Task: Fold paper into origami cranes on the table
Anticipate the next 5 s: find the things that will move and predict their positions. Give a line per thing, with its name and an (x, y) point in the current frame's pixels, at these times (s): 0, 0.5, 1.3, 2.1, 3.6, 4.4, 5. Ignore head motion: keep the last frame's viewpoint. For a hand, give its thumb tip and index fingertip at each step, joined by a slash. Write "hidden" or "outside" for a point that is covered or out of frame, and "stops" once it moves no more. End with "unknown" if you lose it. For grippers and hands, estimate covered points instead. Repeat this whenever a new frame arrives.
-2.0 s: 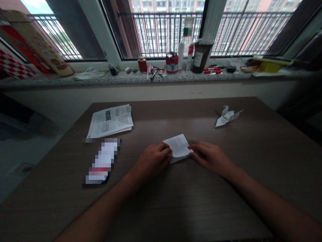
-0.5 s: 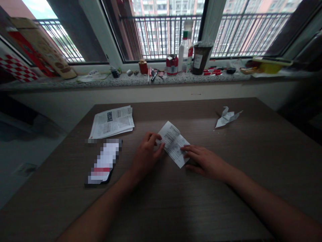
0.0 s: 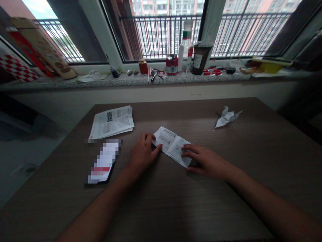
left hand: (160, 145)/(155, 140) (165, 151)/(175, 147) (171, 159)/(176, 152) (178, 169)/(182, 160) (180, 174)/(185, 164) (179, 177)/(185, 167) (178, 177)/(186, 167)
right hand: (189, 170)/(182, 158) (189, 170)/(181, 158) (189, 160)/(183, 158) (192, 149)/(190, 148) (187, 144)/(188, 143) stops

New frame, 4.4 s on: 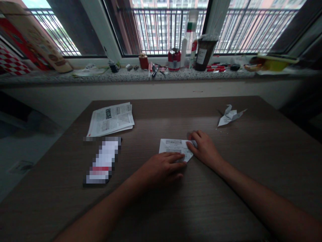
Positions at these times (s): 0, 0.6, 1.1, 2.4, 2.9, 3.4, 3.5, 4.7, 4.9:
right hand: (189, 143)/(189, 141) (189, 142)/(189, 141) (188, 142)/(189, 141) (189, 155)/(181, 144) (189, 155)/(182, 145) (192, 154)/(184, 144) (191, 154)/(184, 144) (188, 153)/(180, 144) (188, 153)/(181, 143)

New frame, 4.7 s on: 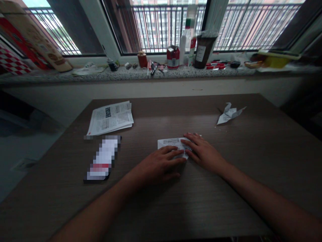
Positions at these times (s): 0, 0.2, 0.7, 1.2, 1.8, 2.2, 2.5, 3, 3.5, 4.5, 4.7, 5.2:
right hand: (187, 151)/(179, 142) (186, 151)/(180, 141) (187, 152)/(186, 151) (187, 153)/(187, 152) (189, 143)/(190, 144) (193, 128)/(194, 130) (193, 126)/(194, 129) (191, 138)/(192, 139) (187, 149)/(189, 150) (191, 133)/(192, 135) (192, 127)/(194, 129) (190, 141)/(184, 130)

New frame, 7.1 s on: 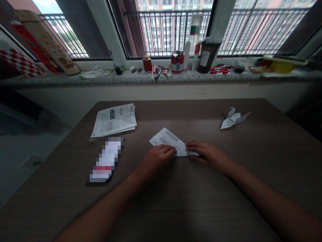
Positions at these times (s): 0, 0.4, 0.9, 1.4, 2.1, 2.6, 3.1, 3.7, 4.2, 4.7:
small folded newspaper sheet: (173, 143) (173, 142) (180, 145) (178, 138) (182, 150) (182, 152) (181, 150) (182, 150) (182, 148) (184, 150)
left hand: (173, 156)/(177, 153) (174, 158)/(176, 154) (173, 154)/(175, 153) (168, 145)/(166, 143) (169, 148)/(169, 148) (171, 152)/(175, 149) (174, 160)/(177, 149) (175, 160)/(177, 150) (178, 164)/(181, 152) (182, 177)/(188, 166)
right hand: (191, 157)/(184, 151) (193, 154)/(186, 153) (194, 154)/(190, 141) (196, 148)/(193, 148) (192, 149)/(188, 143) (191, 151)/(188, 149) (196, 171)/(187, 157) (199, 173)/(190, 161) (198, 155)/(191, 154) (194, 147)/(193, 147)

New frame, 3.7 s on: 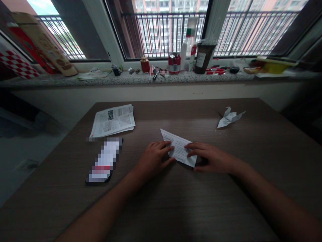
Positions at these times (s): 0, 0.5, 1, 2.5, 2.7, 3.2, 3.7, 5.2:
left hand: (173, 159)/(175, 149) (176, 163)/(179, 151) (180, 176)/(186, 165) (181, 178)/(185, 168) (181, 178)/(186, 169) (180, 179)/(188, 168) (180, 179)/(186, 168) (180, 179)/(188, 167)
right hand: (196, 171)/(188, 160) (196, 154)/(189, 153) (192, 146)/(190, 146) (188, 143)/(189, 142) stops

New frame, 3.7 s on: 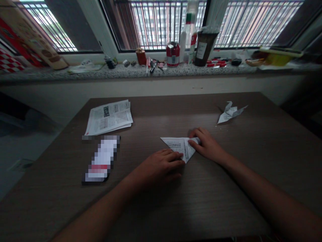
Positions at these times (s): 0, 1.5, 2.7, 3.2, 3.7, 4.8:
right hand: (190, 141)/(191, 140) (188, 140)/(189, 138) (188, 141)/(189, 138) (187, 141)/(188, 138) (191, 149)/(186, 140) (192, 163)/(184, 145)

